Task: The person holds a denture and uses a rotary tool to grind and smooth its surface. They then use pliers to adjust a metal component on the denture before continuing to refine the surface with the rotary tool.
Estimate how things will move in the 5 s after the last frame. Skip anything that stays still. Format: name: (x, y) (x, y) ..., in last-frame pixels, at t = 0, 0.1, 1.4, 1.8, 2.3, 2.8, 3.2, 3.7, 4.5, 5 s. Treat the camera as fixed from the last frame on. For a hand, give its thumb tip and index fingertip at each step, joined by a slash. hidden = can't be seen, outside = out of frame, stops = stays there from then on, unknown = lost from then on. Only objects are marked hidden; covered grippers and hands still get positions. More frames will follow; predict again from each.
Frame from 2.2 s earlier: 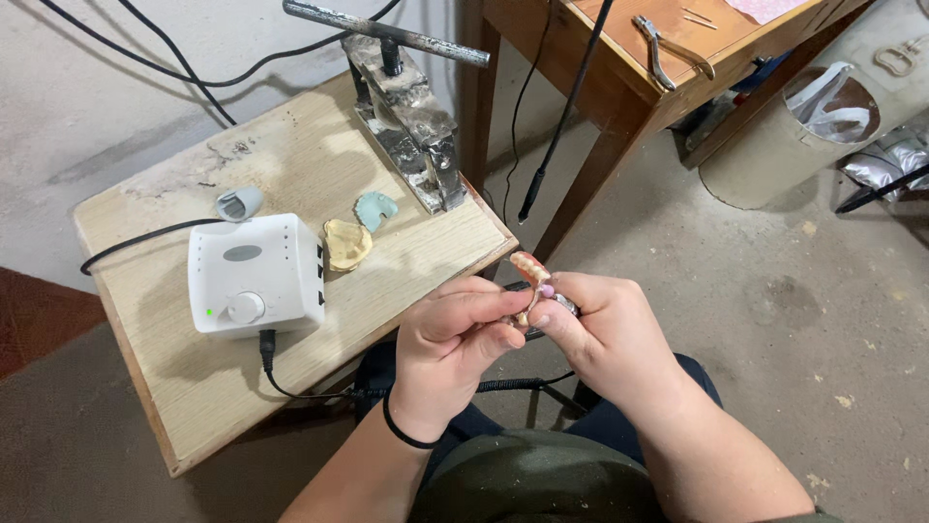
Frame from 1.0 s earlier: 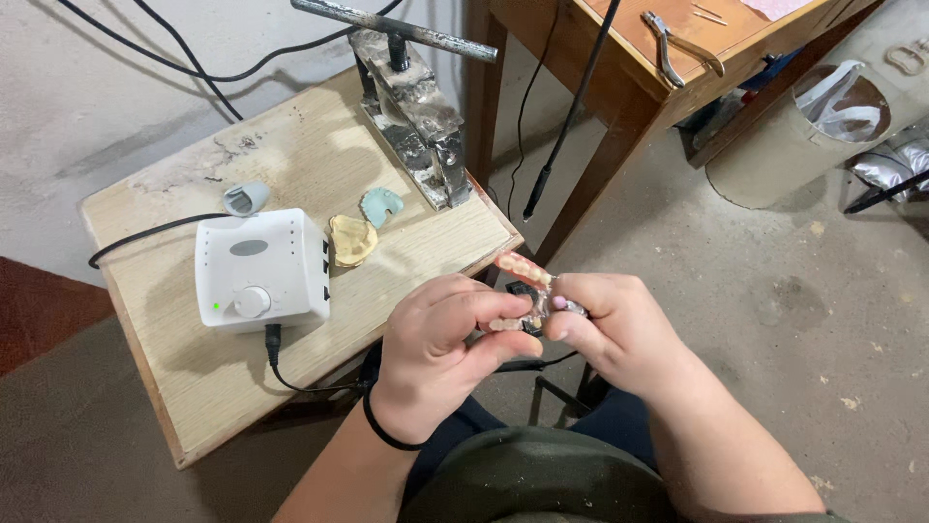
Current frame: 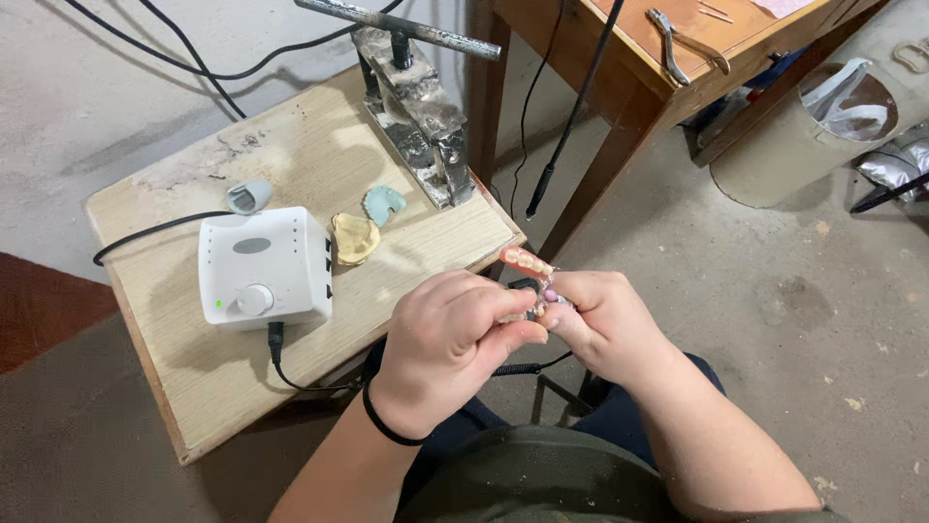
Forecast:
rotary tool handpiece with pink bur: (566, 302) (566, 302) (564, 300) (565, 297) (561, 298) (559, 298) (568, 298) (568, 299) (567, 303) (595, 306)
left hand: (534, 320)/(531, 294) (533, 320)/(530, 294) (527, 320)/(527, 290) (528, 317)/(523, 290) (523, 311)/(518, 296) (522, 308)/(521, 297) (537, 324)/(530, 301) (537, 324)/(532, 301) (536, 329)/(532, 305) (541, 326)/(521, 311)
right hand: (539, 314)/(549, 319) (540, 313)/(549, 319) (535, 306)/(549, 302) (532, 302)/(556, 302) (533, 303)/(565, 306) (532, 300)/(559, 308) (538, 311)/(549, 316) (542, 313)/(559, 321) (537, 316)/(559, 327) (543, 310)/(540, 307)

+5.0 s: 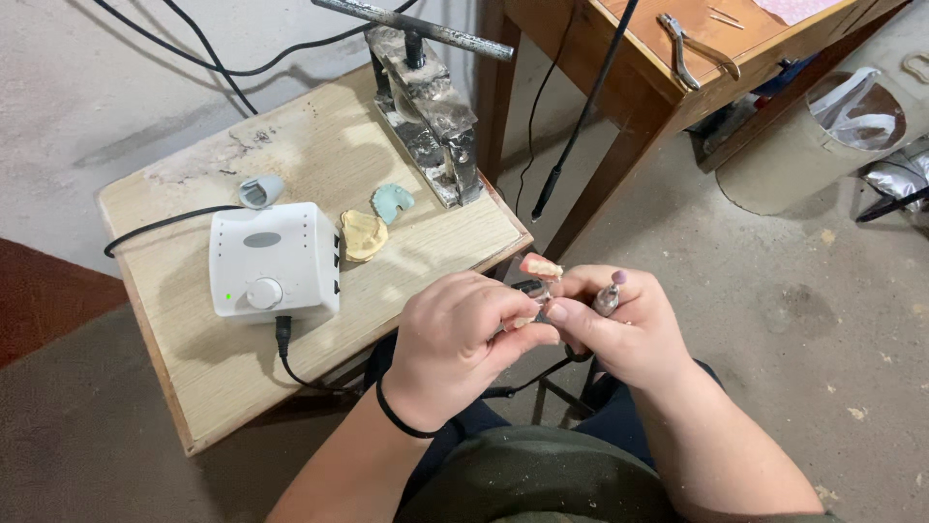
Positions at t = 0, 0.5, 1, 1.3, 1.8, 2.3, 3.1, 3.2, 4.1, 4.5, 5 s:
pink partial denture with metal frame: (541, 286) (535, 312) (526, 298) (522, 301) (519, 309) (521, 285) (543, 293) (543, 294) (551, 290) stops
rotary tool handpiece with pink bur: (602, 305) (605, 301) (582, 290) (576, 288) (571, 289) (614, 282) (639, 312) (642, 313) (568, 286) stops
left hand: (550, 322)/(530, 307) (542, 350)/(545, 261) (530, 326)/(537, 253) (519, 313)/(542, 252) (517, 320)/(548, 255) (516, 327)/(526, 230) (552, 349)/(530, 229) (561, 346)/(530, 224) (576, 327)/(546, 230) (578, 333)/(546, 235) (584, 327)/(553, 231)
right hand: (551, 308)/(547, 305) (556, 301)/(553, 304) (541, 300)/(579, 300) (538, 294)/(596, 302) (535, 297)/(585, 301) (560, 291)/(562, 247) (572, 306)/(577, 312) (575, 308)/(575, 311) (550, 293)/(558, 299) (548, 301)/(564, 305) (553, 300)/(575, 310)

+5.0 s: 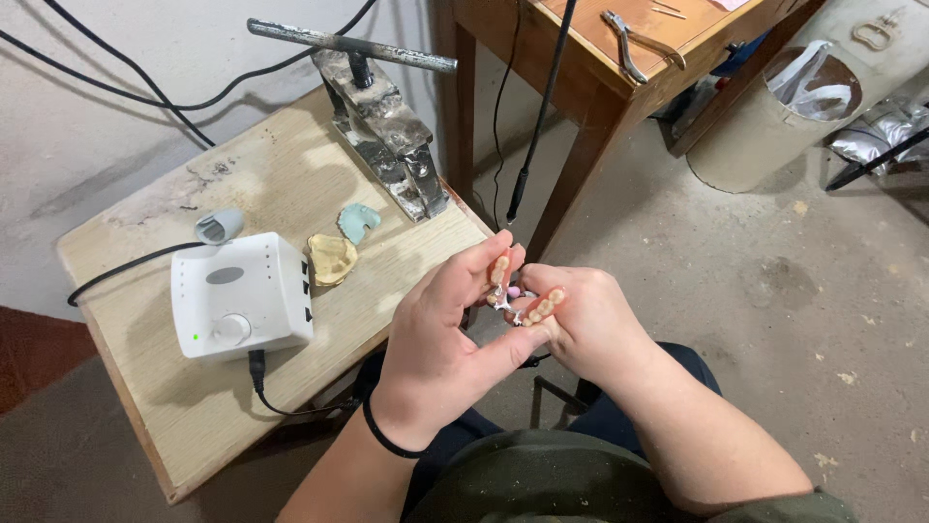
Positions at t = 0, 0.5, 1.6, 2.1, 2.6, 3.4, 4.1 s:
left hand: (548, 332)/(508, 240) (548, 332)/(508, 240) (522, 335)/(512, 246) (520, 335)/(512, 249) (530, 331)/(511, 249) stops

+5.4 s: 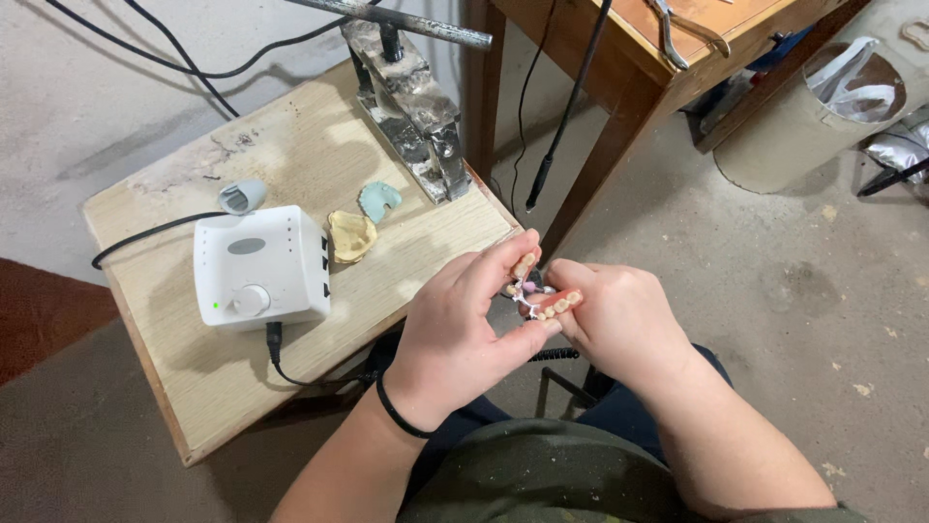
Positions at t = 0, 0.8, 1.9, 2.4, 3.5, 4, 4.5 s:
pink partial denture with metal frame: (539, 292) (544, 301) (539, 290) (554, 290) (546, 286) (552, 297) (573, 313)
rotary tool handpiece with pink bur: (549, 289) (569, 302) (607, 282) (604, 295) (611, 285) (614, 274) (591, 301)
left hand: (553, 320)/(533, 239) (570, 344)/(541, 240) (550, 321)/(533, 229) (542, 305)/(538, 236) (548, 322)/(539, 269) (562, 355)/(565, 255) (579, 361)/(572, 264)
right hand: (539, 299)/(572, 304) (550, 308)/(563, 312) (604, 274)/(552, 281) (575, 280)/(579, 304) (570, 277)/(556, 279) (566, 271)/(565, 276) (584, 305)/(564, 325)

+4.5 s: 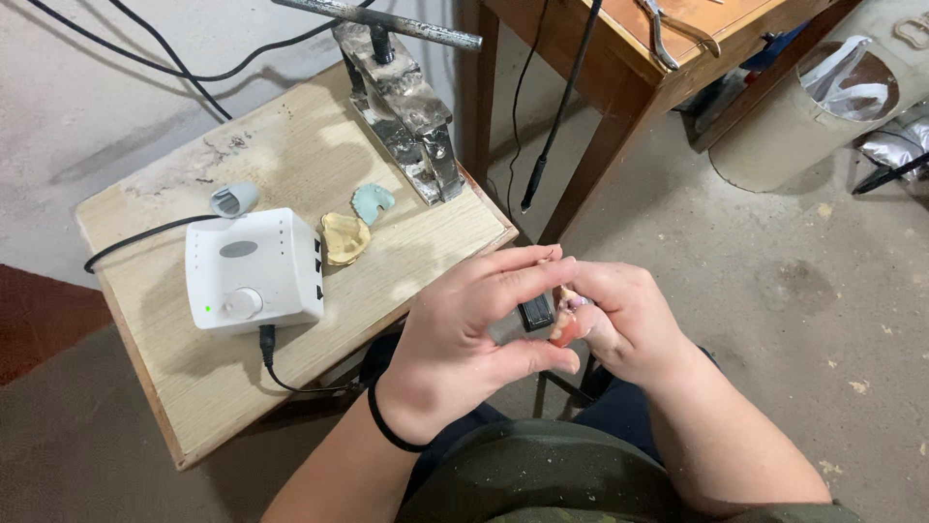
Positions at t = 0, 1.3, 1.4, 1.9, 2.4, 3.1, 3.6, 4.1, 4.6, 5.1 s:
pink partial denture with metal frame: (565, 314) (548, 308) stops
rotary tool handpiece with pink bur: (584, 302) (572, 305) stops
left hand: (571, 362)/(563, 266) (558, 353)/(555, 268) (557, 351)/(553, 268) (551, 350)/(548, 267) (545, 349)/(549, 267) stops
right hand: (575, 306)/(557, 326) (569, 323)/(548, 321) (567, 320)/(548, 323) (555, 316)/(547, 325) (555, 319)/(544, 319) (545, 319)/(548, 304) (546, 318)/(548, 306) (543, 317)/(554, 306) (545, 315)/(549, 308) (555, 323)/(543, 319)

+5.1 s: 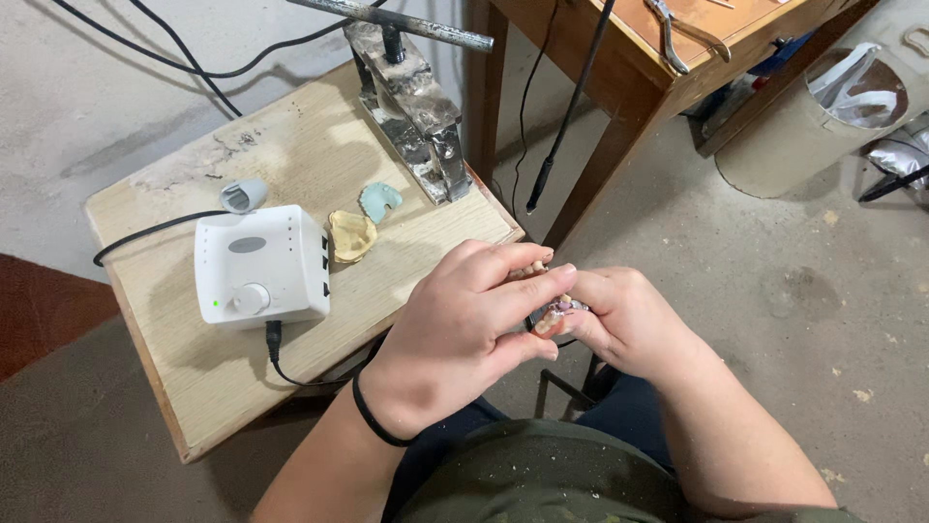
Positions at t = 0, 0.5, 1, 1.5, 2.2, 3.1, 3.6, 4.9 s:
pink partial denture with metal frame: (550, 308) (545, 309) (541, 307) (540, 307) (541, 301) (538, 297) (538, 297) (529, 279)
rotary tool handpiece with pink bur: (578, 307) (573, 307) (569, 306) (568, 304) (571, 297) (566, 294) (567, 292) (571, 280)
left hand: (551, 348)/(569, 277) (547, 349)/(564, 277) (547, 346)/(559, 277) (547, 349)/(558, 277) (545, 338)/(556, 265) (547, 330)/(550, 262) (548, 327)/(553, 263) (541, 308)/(530, 236)
right hand: (563, 324)/(549, 320) (556, 322)/(546, 314) (550, 322)/(544, 313) (549, 319)/(546, 310) (548, 311)/(543, 300) (545, 305)/(543, 310) (547, 306)/(544, 302) (538, 282)/(560, 296)

